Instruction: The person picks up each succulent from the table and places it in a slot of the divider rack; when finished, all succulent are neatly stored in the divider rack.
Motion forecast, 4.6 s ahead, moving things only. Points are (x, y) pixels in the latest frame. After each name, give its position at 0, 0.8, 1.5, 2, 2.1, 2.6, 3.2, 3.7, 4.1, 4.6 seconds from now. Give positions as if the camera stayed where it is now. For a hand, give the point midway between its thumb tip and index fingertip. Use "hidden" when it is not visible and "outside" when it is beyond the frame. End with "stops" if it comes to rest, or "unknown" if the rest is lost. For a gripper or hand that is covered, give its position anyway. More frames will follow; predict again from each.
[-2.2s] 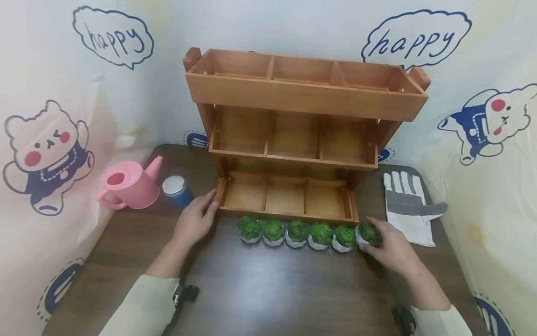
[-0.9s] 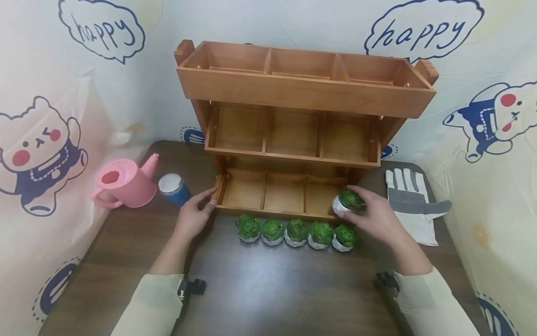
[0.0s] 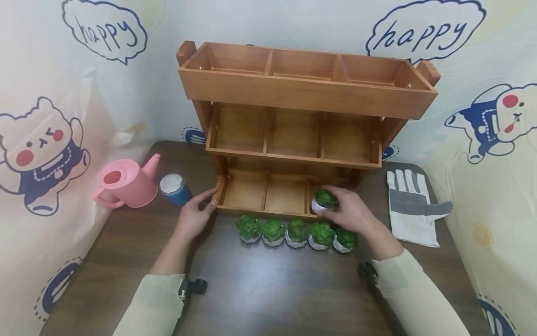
green succulent in white pot: (345, 240) (345, 240) (345, 240) (345, 240) (346, 239) (346, 239) (348, 229) (343, 223) (327, 215) (303, 208)
right hand: (312, 200) (313, 204) (332, 218) (335, 235) (335, 237) (336, 237) (339, 228) (334, 221) (317, 214) (293, 206)

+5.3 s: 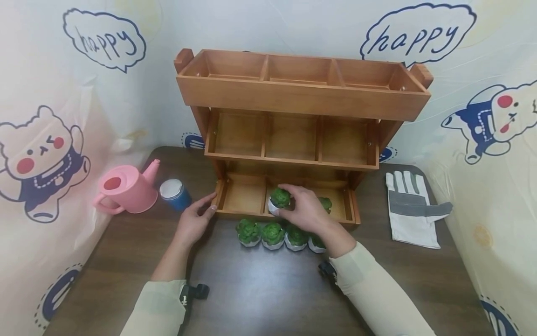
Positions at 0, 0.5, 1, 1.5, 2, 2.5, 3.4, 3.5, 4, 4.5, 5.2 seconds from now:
green succulent in white pot: (316, 244) (316, 244) (316, 244) (316, 244) (316, 244) (322, 240) (322, 242) (322, 242) (322, 229) (313, 216) (286, 205)
right hand: (269, 199) (264, 198) (267, 202) (279, 208) (297, 224) (308, 237) (309, 241) (310, 240) (312, 227) (302, 214) (277, 205)

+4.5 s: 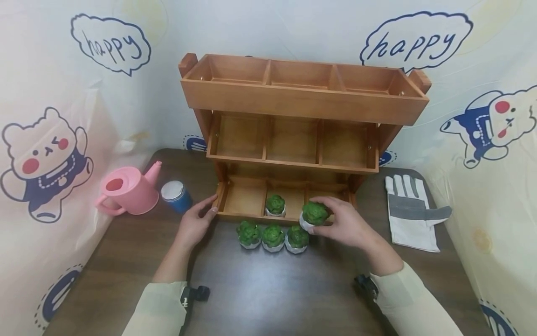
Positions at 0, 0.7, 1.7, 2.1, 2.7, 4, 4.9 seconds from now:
green succulent in white pot: (314, 217) (289, 206) (253, 201) (244, 199) (235, 199) stops
right hand: (303, 216) (278, 207) (241, 201) (232, 199) (224, 199) (231, 198) (247, 203)

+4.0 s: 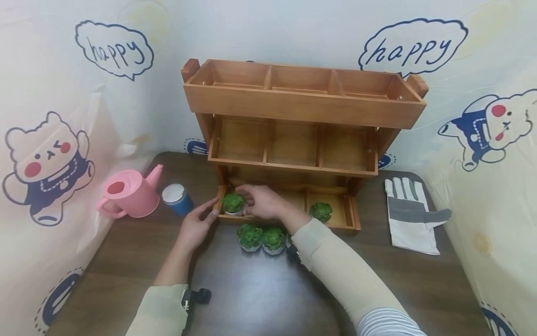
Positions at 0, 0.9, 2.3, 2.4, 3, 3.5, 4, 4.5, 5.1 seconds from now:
right hand: (231, 201) (248, 206) (282, 233) (285, 235) (290, 242) (291, 243) (290, 243) (291, 249) (293, 243)

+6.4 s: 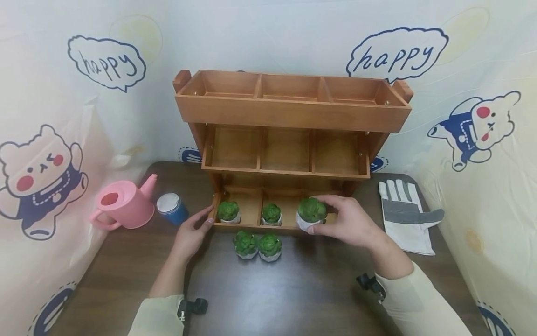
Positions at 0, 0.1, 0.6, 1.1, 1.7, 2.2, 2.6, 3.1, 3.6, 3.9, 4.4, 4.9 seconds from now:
green succulent in white pot: (310, 214) (312, 210) (319, 189) (328, 168) (333, 157) stops
right hand: (302, 217) (303, 213) (310, 192) (321, 172) (326, 159) (322, 160) (323, 159) (330, 162) (334, 171) (328, 183) (316, 198) (294, 217)

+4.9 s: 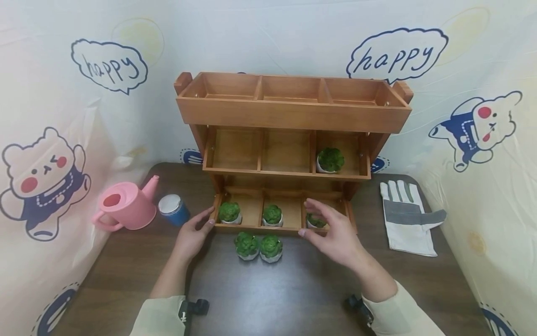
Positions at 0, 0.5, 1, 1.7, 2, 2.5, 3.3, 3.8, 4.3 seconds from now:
green succulent in white pot: (271, 248) (271, 248) (271, 248) (271, 248) (270, 247) (274, 247) (274, 230) (272, 216) (272, 201)
right hand: (295, 218) (281, 233) (272, 240) (262, 247) (258, 248) (262, 250) (262, 232) (261, 217) (260, 202)

